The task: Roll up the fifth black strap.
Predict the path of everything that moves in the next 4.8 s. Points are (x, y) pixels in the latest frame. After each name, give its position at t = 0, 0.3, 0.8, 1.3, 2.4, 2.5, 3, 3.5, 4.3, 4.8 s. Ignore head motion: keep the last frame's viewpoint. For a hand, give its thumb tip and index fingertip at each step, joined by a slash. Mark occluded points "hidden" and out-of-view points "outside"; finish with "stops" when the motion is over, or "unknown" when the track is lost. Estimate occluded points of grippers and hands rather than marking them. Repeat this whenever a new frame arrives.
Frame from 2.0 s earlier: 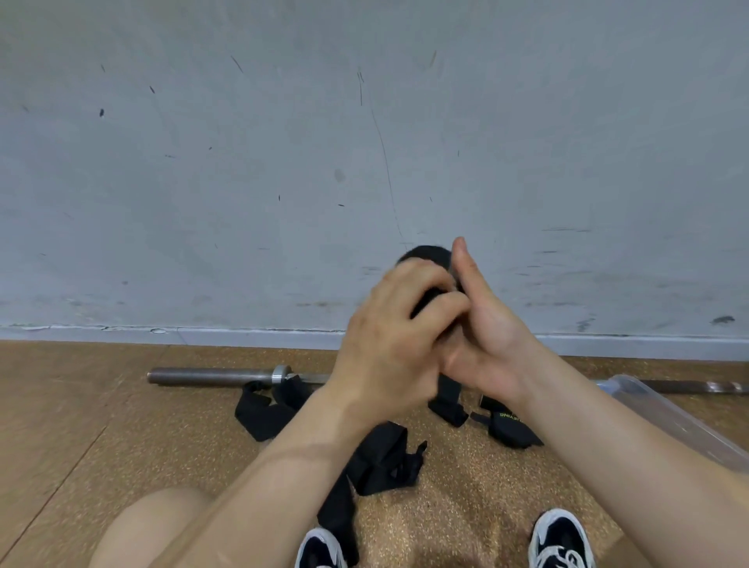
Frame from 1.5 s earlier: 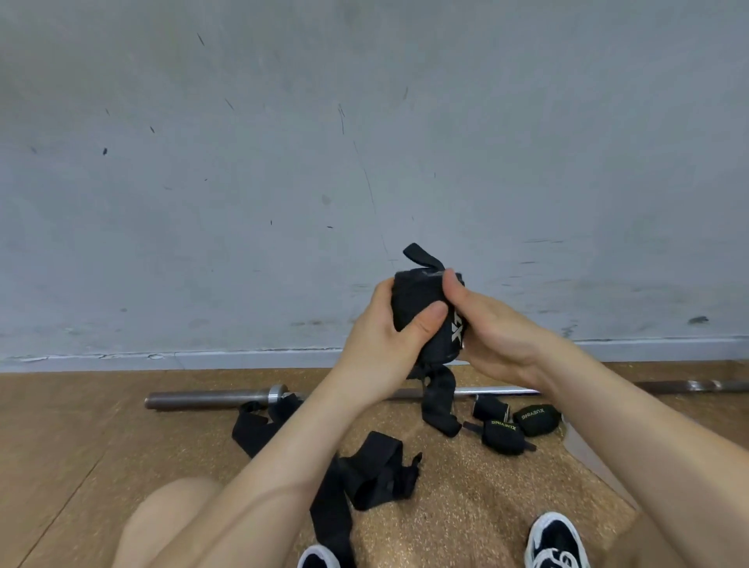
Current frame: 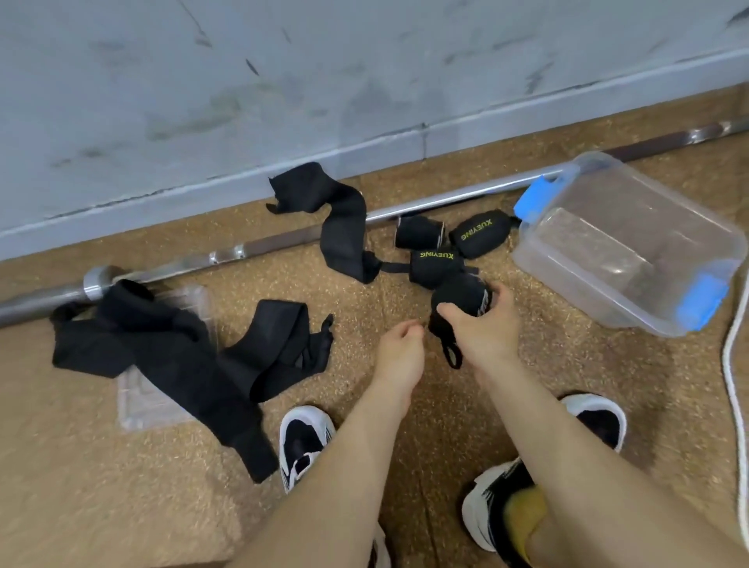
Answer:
rolled black wrist strap bundle: (460, 305) (506, 267) (501, 259) stops
black wrist strap with white logo: (339, 217) (339, 217) (339, 217) (318, 274) (275, 290) (263, 282) (239, 254) (254, 311) outside outside
black wrist strap with white logo: (276, 348) (276, 348) (276, 348) (276, 348) (250, 322) (230, 319) outside (65, 409) outside outside
left hand: (416, 327)/(422, 320) (440, 333)/(439, 297) (363, 303)/(354, 268) (287, 337)/(295, 321) (208, 359)/(216, 328) (181, 354)/(166, 297) unknown
right hand: (439, 302)/(486, 281) (456, 311)/(481, 273) (441, 289)/(445, 258) (337, 332)/(324, 313) (206, 272)/(210, 281) (191, 258)/(193, 268) outside outside unknown

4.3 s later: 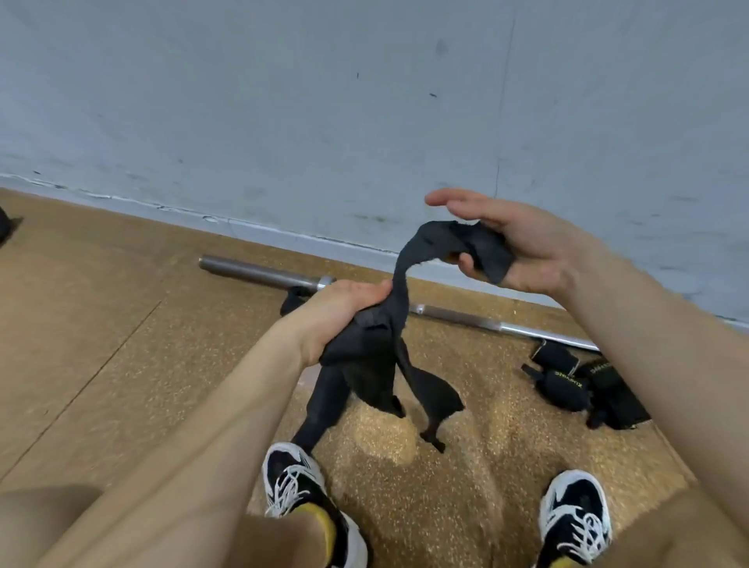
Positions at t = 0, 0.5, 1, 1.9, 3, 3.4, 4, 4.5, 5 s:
black wrist strap with white logo: (427, 252) (425, 282) (440, 280) (467, 373) (553, 339) (515, 320) (452, 288) (459, 293) (480, 245)
black wrist strap with white logo: (369, 351) (394, 347) (407, 335) (393, 214) (232, 223) (342, 328) (371, 318) (415, 243) (379, 227)
left hand: (398, 286)/(407, 310) (458, 293)/(451, 297) (454, 272)/(458, 292) (322, 97)/(371, 134) (189, 189)/(185, 190) (392, 281)/(369, 292) (391, 265)/(417, 267) (433, 273)/(416, 275) (339, 181)/(357, 180)
right hand: (444, 212)/(428, 207) (405, 251)/(401, 271) (432, 278)/(432, 257) (407, 275)/(415, 301) (518, 243)/(519, 234) (467, 245)/(449, 217) (422, 270)/(394, 235) (442, 207)/(451, 164) (491, 157)/(480, 133)

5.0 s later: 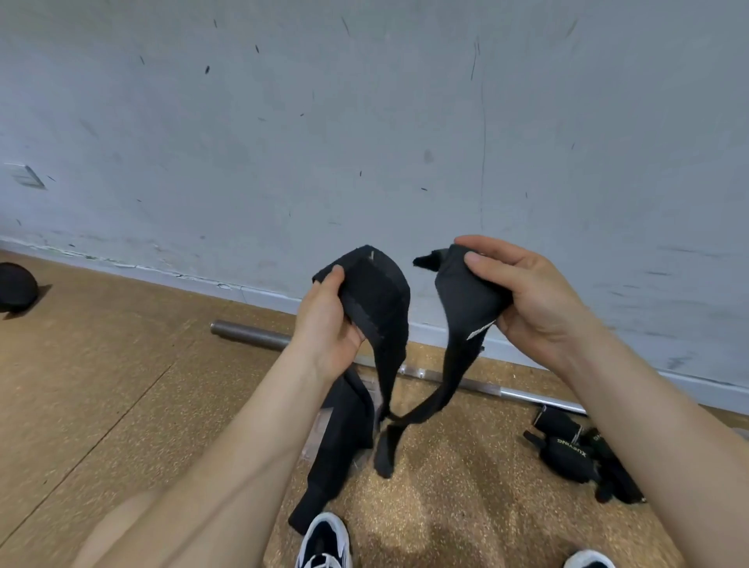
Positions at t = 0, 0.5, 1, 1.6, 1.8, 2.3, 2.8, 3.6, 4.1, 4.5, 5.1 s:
black wrist strap with white logo: (465, 322) (468, 346) (443, 356) (437, 351) (438, 355) (443, 355) (450, 355) (431, 360) (428, 362) (432, 380) (497, 367)
black wrist strap with white logo: (377, 307) (402, 323) (387, 274) (408, 281) (414, 284) (415, 303) (422, 332) (419, 307) (417, 316) (424, 328) (464, 372)
left hand: (343, 271)/(358, 268) (377, 277)/(341, 242) (402, 297)/(364, 215) (414, 301)/(426, 248) (413, 296)/(423, 245) (421, 303)/(445, 250) (441, 300)/(452, 243) (425, 256)/(406, 234) (424, 231)/(390, 222) (424, 238)/(405, 245) (498, 289)/(500, 255)
right hand: (462, 259)/(453, 241) (446, 279)/(442, 244) (444, 269)/(445, 258) (448, 293)/(437, 260) (471, 301)/(454, 280) (455, 283)/(459, 261) (454, 271)/(464, 256) (426, 286)/(428, 267) (426, 271)/(431, 285) (440, 269)/(444, 291) (489, 249)/(495, 261)

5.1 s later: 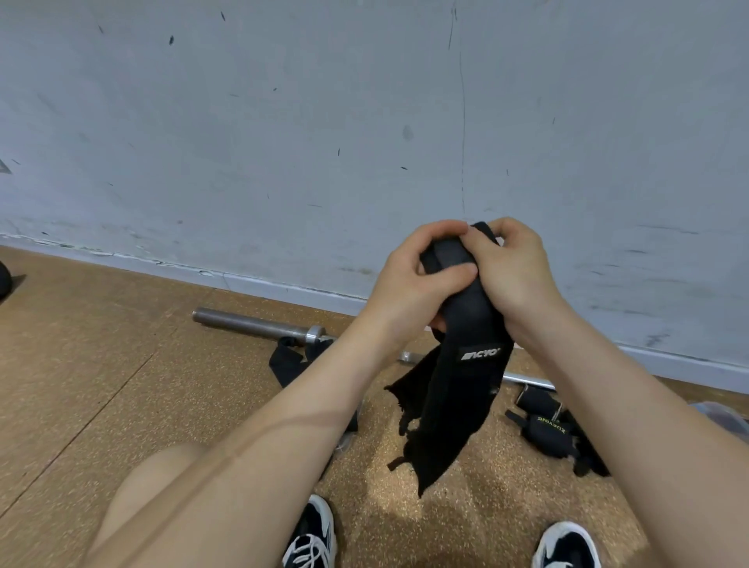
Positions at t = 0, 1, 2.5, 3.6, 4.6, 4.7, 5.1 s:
black wrist strap with white logo: (468, 345) (453, 426) (415, 345) (416, 304) (480, 336) (479, 324) (430, 365)
black wrist strap with white logo: (435, 351) (412, 278) (410, 285) (423, 286) (439, 314) (440, 308) (479, 285)
left hand: (468, 266)/(471, 231) (368, 229)/(367, 138) (393, 234)/(394, 226) (411, 269)/(393, 186) (401, 365)/(411, 357) (399, 365)/(409, 357) (354, 384)/(383, 369)
right hand: (461, 225)/(467, 238) (450, 311)/(433, 307) (417, 257)/(399, 271) (445, 249)/(420, 249) (502, 245)/(482, 218) (506, 244)/(485, 217) (521, 243)/(502, 217)

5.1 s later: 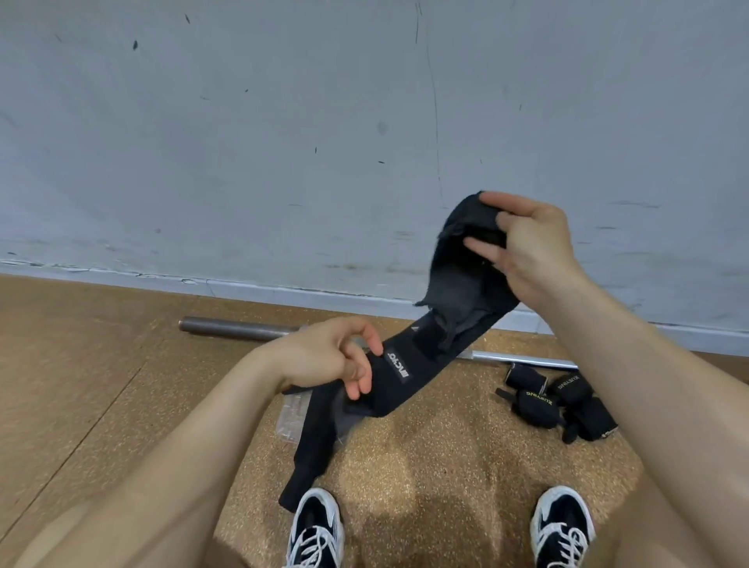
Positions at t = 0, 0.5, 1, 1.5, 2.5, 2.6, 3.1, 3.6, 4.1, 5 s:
black wrist strap with white logo: (421, 349) (457, 295) (468, 321) (432, 335) (452, 341) (443, 341) (438, 341) (454, 340) (435, 337) (441, 335)
black wrist strap with white logo: (462, 269) (412, 301) (413, 285) (389, 277) (401, 273) (401, 276) (395, 265) (400, 263) (402, 267) (399, 270)
left hand: (350, 372)/(377, 356) (410, 352)/(412, 326) (380, 353)/(400, 317) (364, 269)/(366, 258) (382, 277)/(395, 271) (381, 286)/(388, 273) (381, 270)/(381, 269) (395, 276)/(388, 267) (407, 282)/(404, 277) (392, 273)/(395, 261)
right hand: (498, 226)/(479, 202) (461, 236)/(446, 210) (434, 241)/(442, 205) (392, 255)/(418, 235) (392, 294)/(414, 231) (398, 296)/(405, 234) (397, 280)/(414, 228) (388, 280)/(423, 214) (408, 275)/(422, 220) (400, 285)/(418, 221)

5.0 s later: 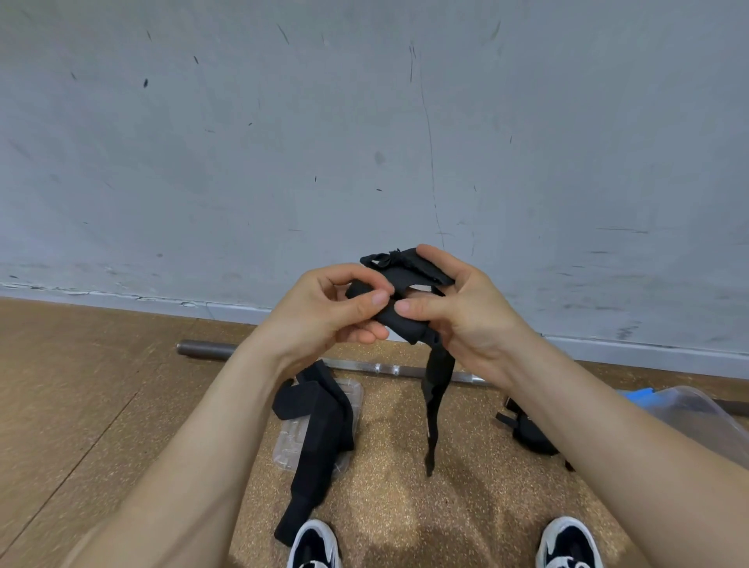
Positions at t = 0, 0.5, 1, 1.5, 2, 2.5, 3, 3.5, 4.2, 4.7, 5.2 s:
black wrist strap with white logo: (438, 363) (444, 365) (441, 369) (431, 372) (438, 365) (432, 377) (429, 362) (430, 366) (427, 309) (425, 357) (420, 361)
black wrist strap with white logo: (396, 299) (394, 293) (396, 298) (392, 304) (389, 290) (385, 312) (394, 300) (406, 310) (411, 306) (412, 306) (405, 314)
left hand: (388, 303)/(391, 291) (381, 288)/(384, 292) (390, 297)/(385, 295) (385, 299)/(384, 298) (376, 283)/(374, 294) (384, 299)/(382, 299) (389, 293)/(388, 297) (395, 318)/(387, 308) (420, 313)/(385, 284) (411, 302)/(400, 288) (390, 280)/(385, 293)
right hand: (396, 314)/(414, 250) (403, 308)/(416, 250) (392, 306)/(415, 248) (386, 320)/(389, 266) (401, 306)/(393, 269) (383, 320)/(395, 267) (412, 270)/(402, 257) (431, 254)/(412, 256) (433, 266)/(423, 238) (425, 283)/(414, 249) (393, 293)/(400, 240)

